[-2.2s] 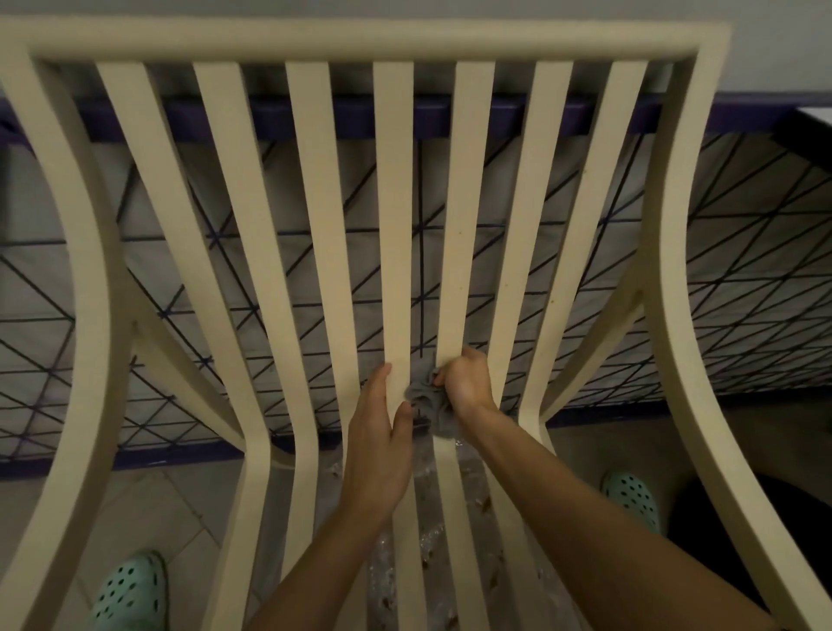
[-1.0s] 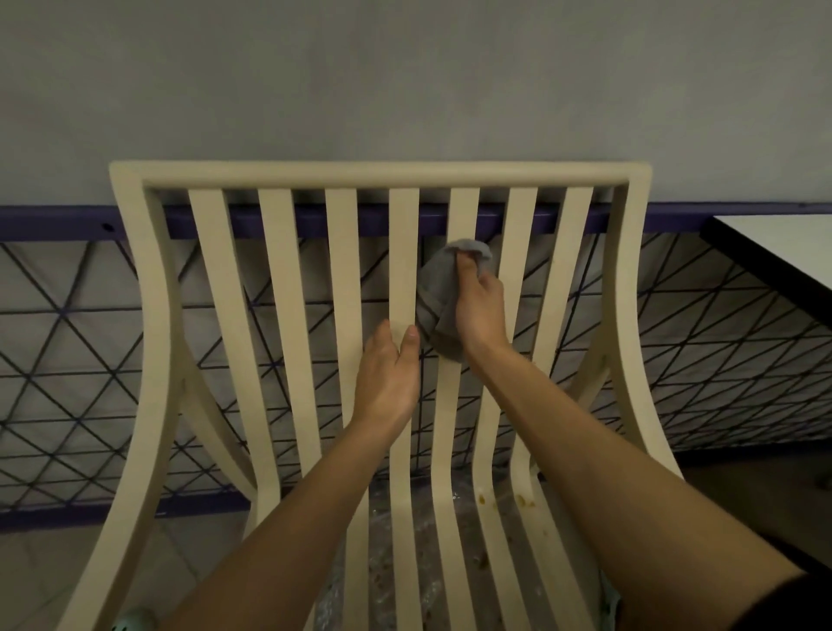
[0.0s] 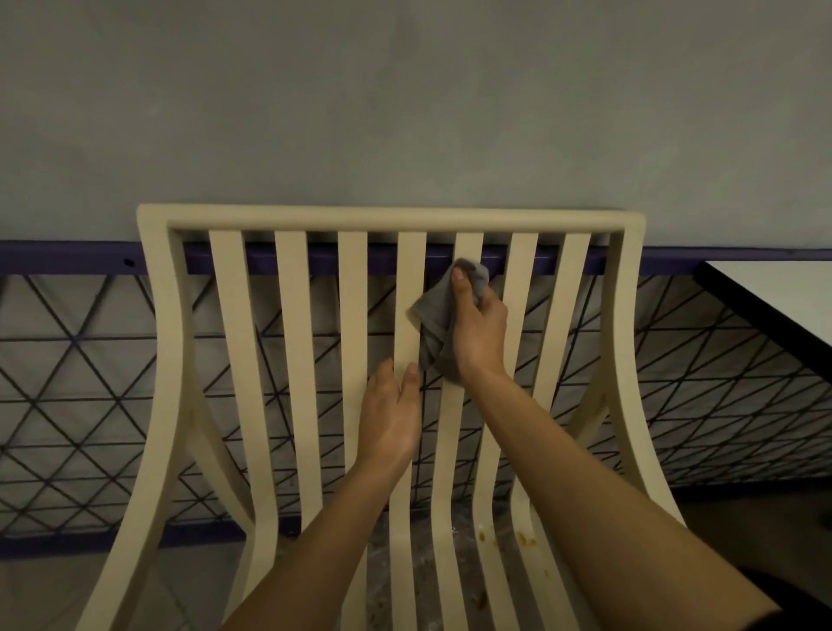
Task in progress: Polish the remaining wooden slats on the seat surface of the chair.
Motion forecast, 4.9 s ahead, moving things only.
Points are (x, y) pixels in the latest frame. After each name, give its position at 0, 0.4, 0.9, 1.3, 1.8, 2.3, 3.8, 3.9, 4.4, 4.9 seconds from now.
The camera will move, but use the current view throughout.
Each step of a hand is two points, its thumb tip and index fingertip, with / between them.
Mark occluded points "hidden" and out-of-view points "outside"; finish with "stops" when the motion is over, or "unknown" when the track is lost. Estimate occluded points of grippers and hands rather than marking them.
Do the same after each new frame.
grey cleaning cloth: (445, 316) (444, 357) (436, 424) (470, 456) outside outside outside outside outside outside
left hand: (409, 360)/(397, 350) (405, 360)/(405, 357) (396, 377)/(401, 365) (415, 535)/(412, 522) outside outside outside outside outside outside/(459, 621)
right hand: (462, 271)/(450, 274) (461, 319)/(442, 326) (454, 389)/(432, 403) (492, 436)/(474, 417) outside outside outside/(510, 599) outside/(513, 613) outside outside

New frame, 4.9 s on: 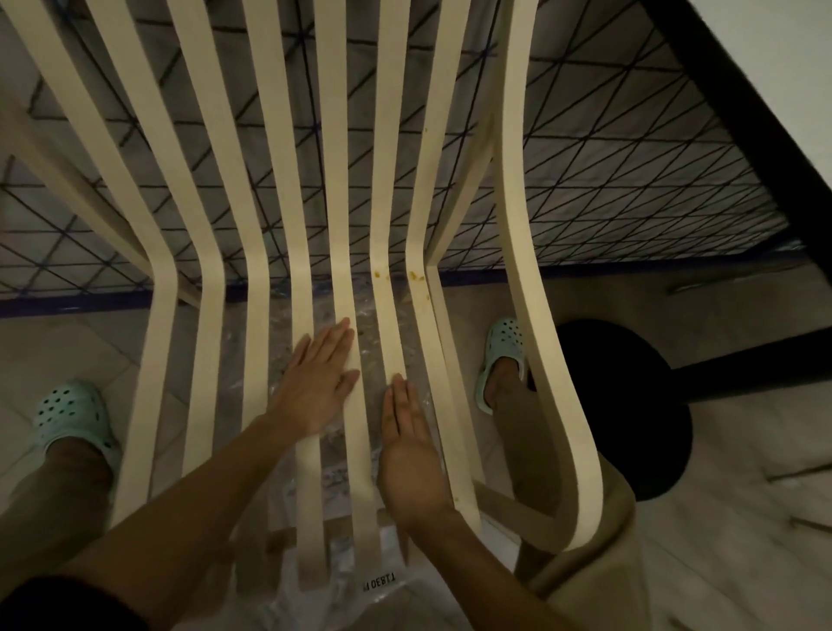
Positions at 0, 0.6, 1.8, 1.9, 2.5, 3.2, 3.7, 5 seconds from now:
grey cleaning cloth: (398, 406) (385, 351) (380, 295) (379, 306) (401, 429) (391, 390) (376, 298) outside
left hand: (356, 367)/(349, 326) (353, 362)/(348, 326) (349, 359)/(347, 325) (350, 358)/(347, 324) (355, 461)/(345, 410) (363, 418)/(353, 372) (358, 332)/(357, 297) (337, 82)/outside
right hand: (402, 446)/(396, 386) (377, 387)/(393, 343) (378, 332)/(384, 288) (379, 345)/(385, 300) (388, 476)/(415, 420) (386, 428)/(418, 372) (381, 297)/(381, 305) outside

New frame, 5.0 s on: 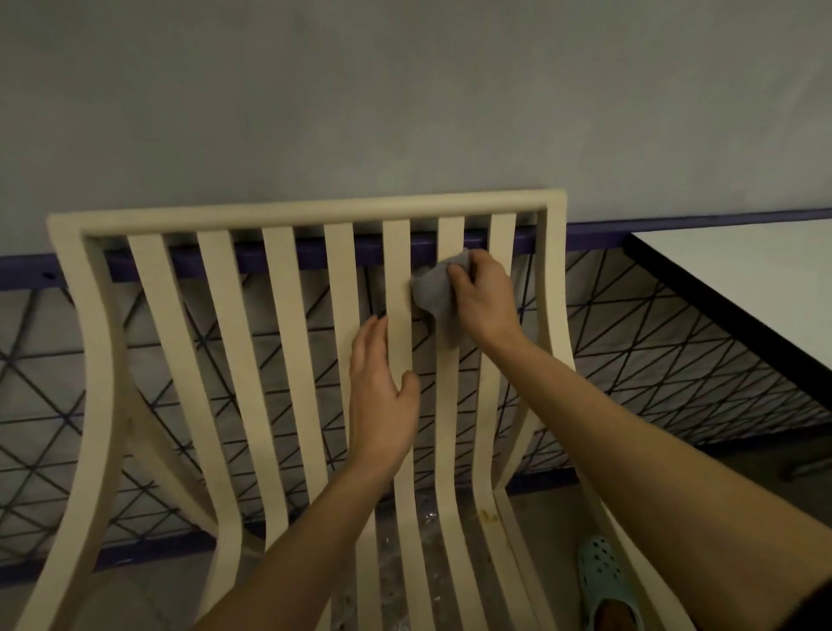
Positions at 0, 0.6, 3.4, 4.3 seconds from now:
grey cleaning cloth: (441, 291) (439, 390) outside outside
left hand: (407, 368)/(385, 312) (409, 350)/(401, 315) outside outside
right hand: (455, 262)/(450, 260) (451, 366)/(444, 368) outside outside

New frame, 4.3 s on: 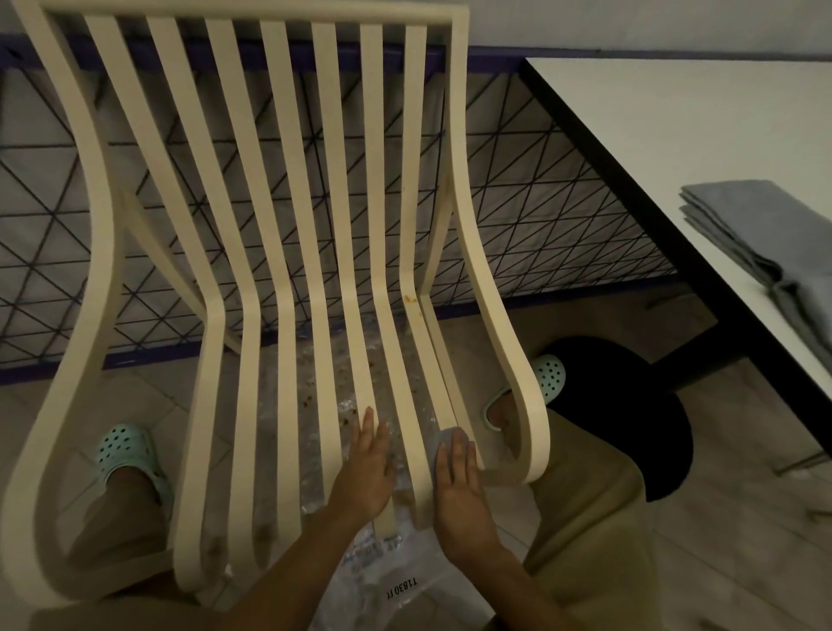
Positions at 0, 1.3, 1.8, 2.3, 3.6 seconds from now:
grey cleaning cloth: (450, 445) (407, 300) (411, 305) (430, 371) (418, 344)
left hand: (392, 456)/(383, 412) (392, 330)/(381, 304) (390, 347)/(382, 318) (404, 413)/(396, 374) (394, 361)/(388, 332)
right hand: (457, 493)/(454, 435) (400, 326)/(411, 289) (409, 336)/(402, 296) (432, 412)/(432, 360) (418, 336)/(425, 334)

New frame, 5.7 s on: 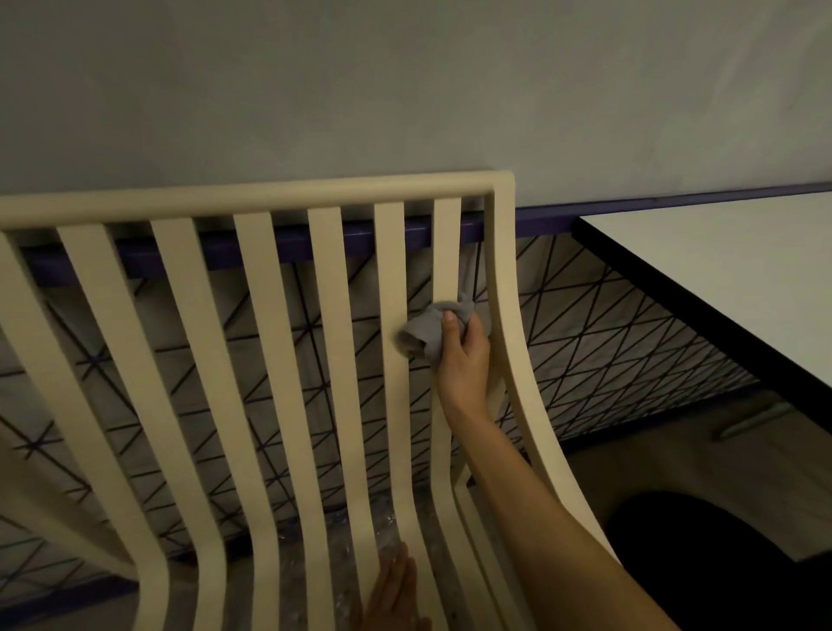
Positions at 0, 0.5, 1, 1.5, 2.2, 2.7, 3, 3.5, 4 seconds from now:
grey cleaning cloth: hidden (437, 436) (438, 509) outside outside outside outside outside outside

